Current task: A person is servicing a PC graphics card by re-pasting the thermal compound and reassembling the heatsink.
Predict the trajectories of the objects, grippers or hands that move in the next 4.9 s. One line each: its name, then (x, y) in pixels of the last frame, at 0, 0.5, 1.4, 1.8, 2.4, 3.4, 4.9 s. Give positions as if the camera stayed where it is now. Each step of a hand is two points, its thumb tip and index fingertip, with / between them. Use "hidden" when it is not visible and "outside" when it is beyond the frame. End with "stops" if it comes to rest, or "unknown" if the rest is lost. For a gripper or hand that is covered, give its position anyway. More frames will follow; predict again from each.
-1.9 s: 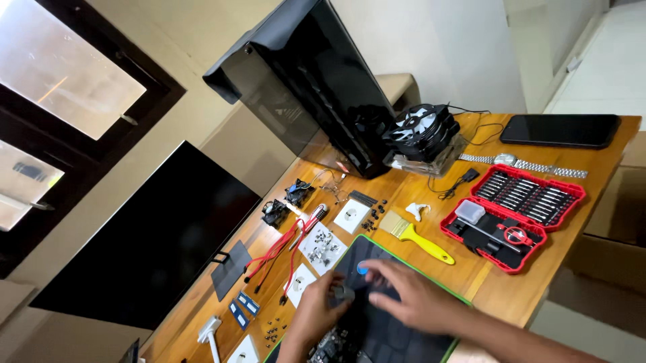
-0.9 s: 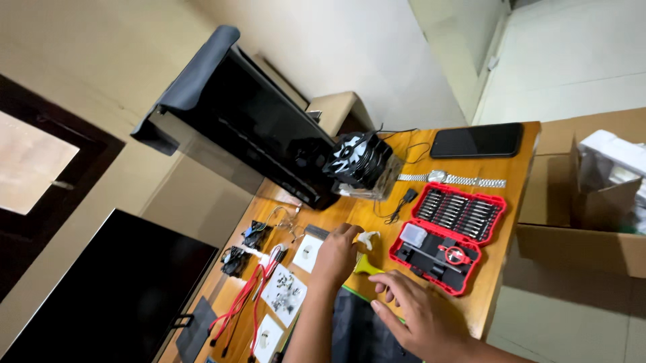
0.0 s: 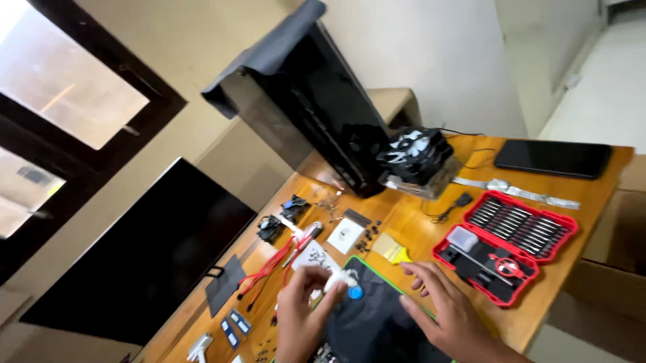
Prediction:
crumpled white tissue: (338, 281) (225, 362) outside outside outside outside outside
left hand: (342, 282)/(330, 282) (240, 356)/(228, 347) outside outside outside outside outside
right hand: (404, 297)/(399, 269) outside outside outside outside outside outside

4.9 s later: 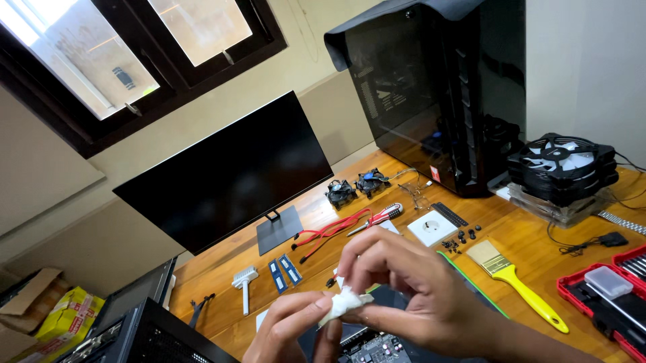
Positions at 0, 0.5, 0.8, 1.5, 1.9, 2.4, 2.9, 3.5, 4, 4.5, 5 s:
crumpled white tissue: (345, 302) (344, 300) (344, 294) (396, 316) (413, 317) (426, 318) (433, 318) (499, 306) (509, 315) (501, 311) (492, 308)
left hand: (337, 314)/(327, 300) (334, 308)/(325, 310) (331, 305)/(326, 305) (400, 324)/(381, 330) (406, 323)/(403, 319) (420, 329)/(416, 327) (426, 331)/(419, 327) (358, 306)/(358, 301) (366, 311)/(359, 319) (322, 358)/(328, 355) outside
right hand: (349, 309)/(358, 296) (346, 309)/(362, 298) (350, 302)/(363, 291) (408, 319)/(411, 313) (423, 324)/(426, 316) (442, 317)/(447, 309) (443, 318)/(444, 313) (492, 298)/(495, 292) (486, 283)/(496, 285) (392, 306)/(393, 304) (388, 337)/(377, 313)

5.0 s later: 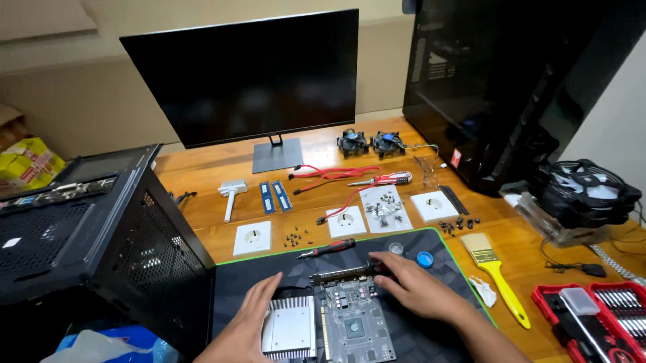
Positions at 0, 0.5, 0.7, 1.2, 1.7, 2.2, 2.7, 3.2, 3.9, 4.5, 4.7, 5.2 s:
graphics card circuit board: (353, 319) (353, 319) (353, 319) (352, 317) (351, 319) (349, 323) (349, 325) (350, 327) (356, 338) outside (353, 348) (342, 320)
silver heatsink with black fan shroud: (289, 327) (289, 327) (289, 327) (295, 321) (296, 300) (301, 290) (302, 284) (300, 282) (288, 311) outside outside outside
left hand: outside/(281, 275) (296, 357)/(279, 276) (294, 357)/(278, 280) (276, 329)/(277, 290) (292, 343)/(267, 280) (293, 336)/(271, 269) (290, 334)/(278, 268) (292, 332)/(280, 269) (290, 343)/(283, 275) outside/(304, 296) outside/(288, 289) outside/(306, 299)
right hand: (376, 279)/(370, 256) (373, 276)/(364, 255) (373, 274)/(365, 263) (375, 276)/(375, 283) (396, 307)/(402, 308) (398, 318)/(408, 319) (391, 325)/(407, 319) (410, 330)/(408, 323) (409, 345)/(418, 332) (401, 335)/(412, 327) (397, 311)/(405, 302) (387, 280)/(396, 277)

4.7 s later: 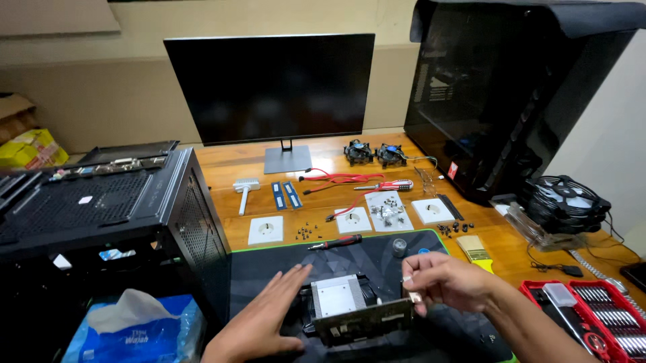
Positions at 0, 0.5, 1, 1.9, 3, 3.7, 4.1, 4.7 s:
graphics card circuit board: (365, 322) (356, 298) (357, 296) (347, 286) (343, 289) (347, 294) (352, 297) (353, 297)
silver heatsink with black fan shroud: (338, 298) (338, 298) (338, 298) hidden (361, 270) hidden hidden hidden
left hand: (303, 349)/(308, 268) (329, 344)/(327, 274) (331, 323)/(328, 272) (323, 325)/(316, 254) (314, 316)/(310, 257) (317, 322)/(315, 267) (323, 328)/(322, 269) (324, 318)/(327, 271)
right hand: (406, 289)/(413, 282) (396, 264)/(404, 262) (393, 263)/(400, 260) (377, 267)/(375, 250) (375, 280)/(370, 265) (389, 332)/(377, 262) (393, 341)/(379, 273) (390, 330)/(380, 278)

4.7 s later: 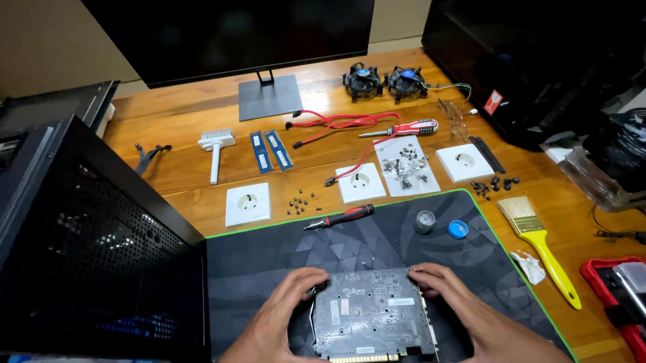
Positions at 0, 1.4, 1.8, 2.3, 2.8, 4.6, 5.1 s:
graphics card circuit board: (371, 316) (371, 319) (373, 319) (387, 296) (389, 283) (346, 291) (354, 305)
silver heatsink with black fan shroud: hidden hidden hidden (350, 331) (345, 311) hidden hidden
left hand: outside/(331, 279) outside/(323, 264) outside/(323, 261) (345, 356)/(321, 257) (327, 338)/(312, 261) unknown
right hand: outside/(405, 279) outside/(394, 270) outside/(397, 271) (429, 342)/(418, 257) (435, 325)/(411, 266) (386, 332)/(376, 268) (400, 347)/(378, 264)

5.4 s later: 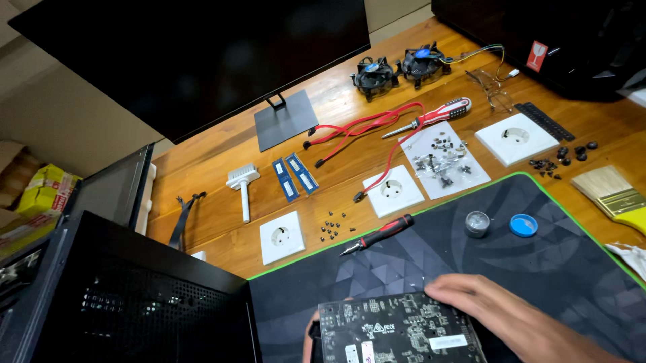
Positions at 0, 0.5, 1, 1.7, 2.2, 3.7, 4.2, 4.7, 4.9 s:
graphics card circuit board: (397, 336) (399, 333) (404, 330) (409, 319) (419, 306) (401, 329) (398, 317) (401, 322) (399, 326)
silver heatsink with black fan shroud: hidden (314, 345) (314, 346) (314, 341) (324, 333) (334, 340) (324, 339) (314, 339) (311, 339)
right hand: outside/(418, 290) outside/(431, 293) outside/(437, 296) (488, 360)/(433, 282) (502, 338)/(440, 262) outside/(426, 303) (480, 360)/(424, 296) (476, 362)/(424, 301) outside/(422, 307)

